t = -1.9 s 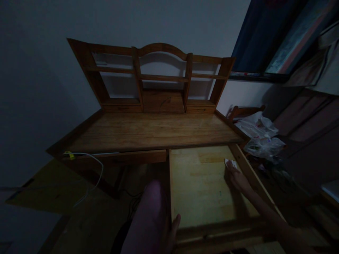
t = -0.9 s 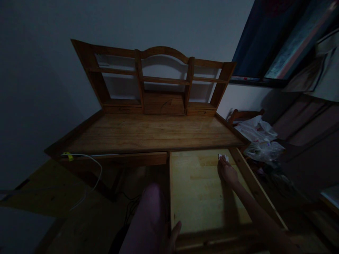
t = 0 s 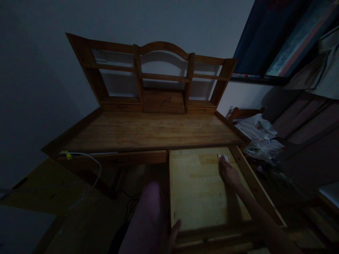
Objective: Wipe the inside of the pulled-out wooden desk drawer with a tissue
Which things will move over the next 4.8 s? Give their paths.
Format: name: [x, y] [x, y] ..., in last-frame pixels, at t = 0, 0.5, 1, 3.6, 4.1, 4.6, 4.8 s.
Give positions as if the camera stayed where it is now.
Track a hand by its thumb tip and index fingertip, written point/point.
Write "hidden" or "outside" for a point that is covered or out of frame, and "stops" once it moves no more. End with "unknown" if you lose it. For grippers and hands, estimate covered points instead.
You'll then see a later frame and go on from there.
white folded tissue: [223, 159] [223, 159] [223, 158] [230, 167] [206, 173] [180, 178] [198, 163]
right hand: [225, 168]/[220, 157] [226, 169]/[220, 158] [223, 167]/[220, 156] [231, 175]/[227, 165] [203, 183]/[203, 167] [186, 192]/[172, 180] [204, 176]/[195, 165]

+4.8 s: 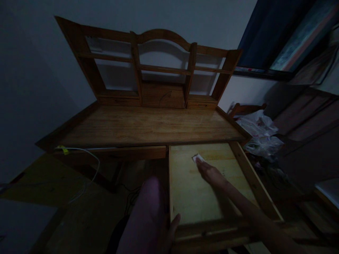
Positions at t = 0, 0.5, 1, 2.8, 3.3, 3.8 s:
white folded tissue: [198, 159] [213, 147] [176, 156] [189, 147] [175, 150] [182, 155]
left hand: [176, 215]/[174, 211] [176, 213]/[175, 210] [178, 214]/[177, 211] [179, 218]/[179, 216] [178, 217]/[177, 213] unknown
right hand: [204, 172]/[195, 161] [211, 154]/[208, 147] [181, 166]/[172, 154] [188, 155]/[183, 145] [178, 162]/[169, 150] [190, 166]/[178, 156]

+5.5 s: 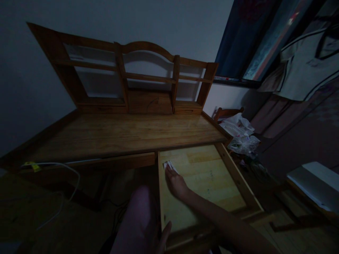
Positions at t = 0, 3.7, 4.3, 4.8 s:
white folded tissue: [169, 167] [167, 182] [197, 168] [222, 173]
right hand: [173, 180]/[165, 165] [174, 199]/[162, 186] [205, 181]/[193, 168] [223, 183]/[218, 173]

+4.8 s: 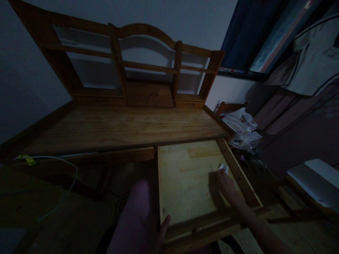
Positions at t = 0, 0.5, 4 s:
white folded tissue: [223, 169] [204, 168] [174, 165]
right hand: [223, 179]/[218, 169] [202, 178]/[199, 169] [185, 169]/[184, 159]

